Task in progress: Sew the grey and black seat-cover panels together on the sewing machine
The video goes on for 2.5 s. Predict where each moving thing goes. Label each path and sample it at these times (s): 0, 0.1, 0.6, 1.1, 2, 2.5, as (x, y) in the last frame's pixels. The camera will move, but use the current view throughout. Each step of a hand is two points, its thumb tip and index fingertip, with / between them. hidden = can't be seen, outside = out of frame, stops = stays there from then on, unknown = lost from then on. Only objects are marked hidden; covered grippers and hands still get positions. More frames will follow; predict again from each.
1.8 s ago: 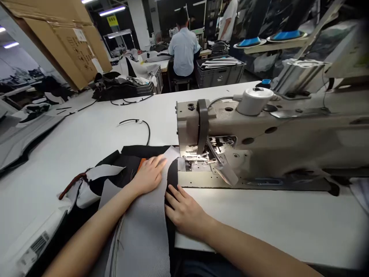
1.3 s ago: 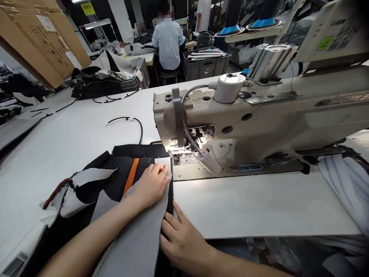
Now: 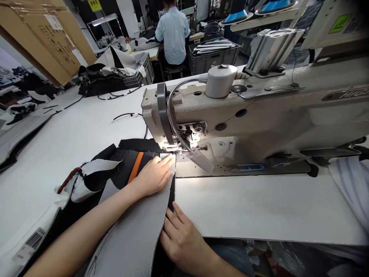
grey and black seat-cover panels: (131, 212) (133, 211) (130, 211) (132, 213) (135, 194) (135, 198)
left hand: (171, 171)/(175, 161) (171, 170)/(175, 160) (171, 176)/(174, 165) (168, 172)/(173, 169) (168, 169)/(172, 158) (170, 171)/(173, 163)

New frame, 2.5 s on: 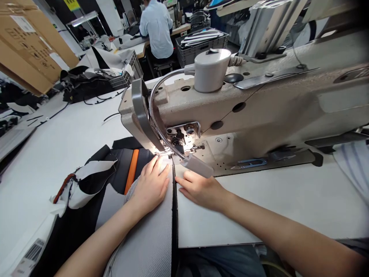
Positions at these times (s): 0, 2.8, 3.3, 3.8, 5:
grey and black seat-cover panels: (130, 214) (132, 197) (125, 205) (127, 224) (128, 210)
grey fabric strip with black edge: hidden hidden hidden (283, 259) (198, 234)
left hand: (167, 177)/(169, 168) (178, 167)/(179, 160) (163, 172)/(167, 167) (164, 169)/(169, 161) outside

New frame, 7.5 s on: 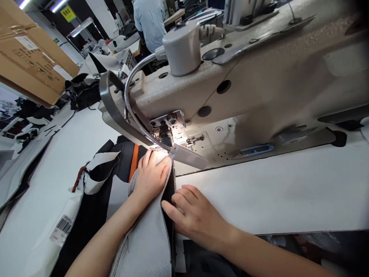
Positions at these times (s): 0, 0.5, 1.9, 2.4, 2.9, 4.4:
grey and black seat-cover panels: (135, 215) (138, 208) (140, 204) (140, 199) (138, 200) (140, 190)
left hand: (166, 166)/(167, 159) (164, 158)/(167, 155) (155, 142)/(155, 143) unknown
right hand: (175, 211)/(166, 205) (177, 205)/(168, 198) (174, 203)/(167, 200) (174, 192)/(165, 192) (179, 216)/(172, 211) (180, 186)/(180, 186)

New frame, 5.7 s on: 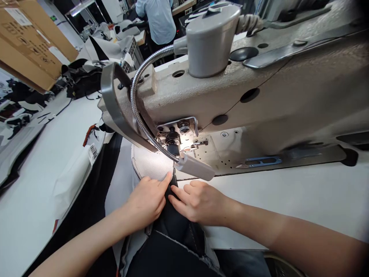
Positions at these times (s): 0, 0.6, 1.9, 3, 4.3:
grey and black seat-cover panels: (141, 208) (142, 203) (132, 204) (126, 201) (115, 198)
left hand: (162, 191)/(170, 178) (159, 184)/(170, 178) (137, 184)/(145, 189) (164, 173)/(168, 168) (159, 178)/(159, 181)
right hand: (178, 199)/(173, 197) (192, 201)/(173, 200) (178, 200)/(175, 203) (184, 186)/(172, 183) (165, 192)/(160, 183)

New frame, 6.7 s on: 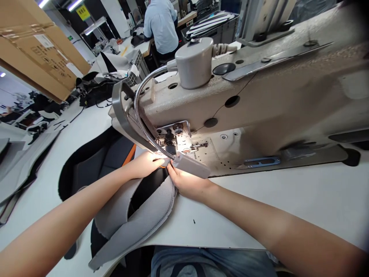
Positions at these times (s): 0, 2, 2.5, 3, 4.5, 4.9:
grey and black seat-cover panels: (121, 192) (114, 188) (113, 189) (116, 192) (113, 187) (119, 192)
left hand: (165, 160)/(173, 160) (159, 170)/(159, 175) (157, 171)/(160, 176) (166, 167)/(167, 171) (155, 164)/(156, 168) (163, 175)/(164, 176)

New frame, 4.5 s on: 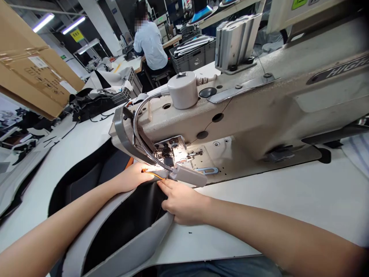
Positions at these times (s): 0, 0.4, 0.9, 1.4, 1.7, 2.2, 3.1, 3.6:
grey and black seat-cover panels: (112, 204) (118, 209) (118, 212) (118, 211) (118, 208) (116, 205) (113, 204) (114, 207)
left hand: (154, 176)/(156, 180) (162, 187)/(164, 187) (166, 187)/(168, 189) (166, 181)/(170, 178) (167, 181)/(171, 181) (149, 185)/(153, 184) (158, 189)/(165, 191) (164, 189)/(168, 192)
right hand: (173, 211)/(168, 204) (171, 202)/(165, 194) (173, 203)/(167, 196) (177, 194)/(168, 191) (176, 198)/(166, 194) (173, 218)/(161, 204) (179, 204)/(176, 207) (171, 218)/(165, 206)

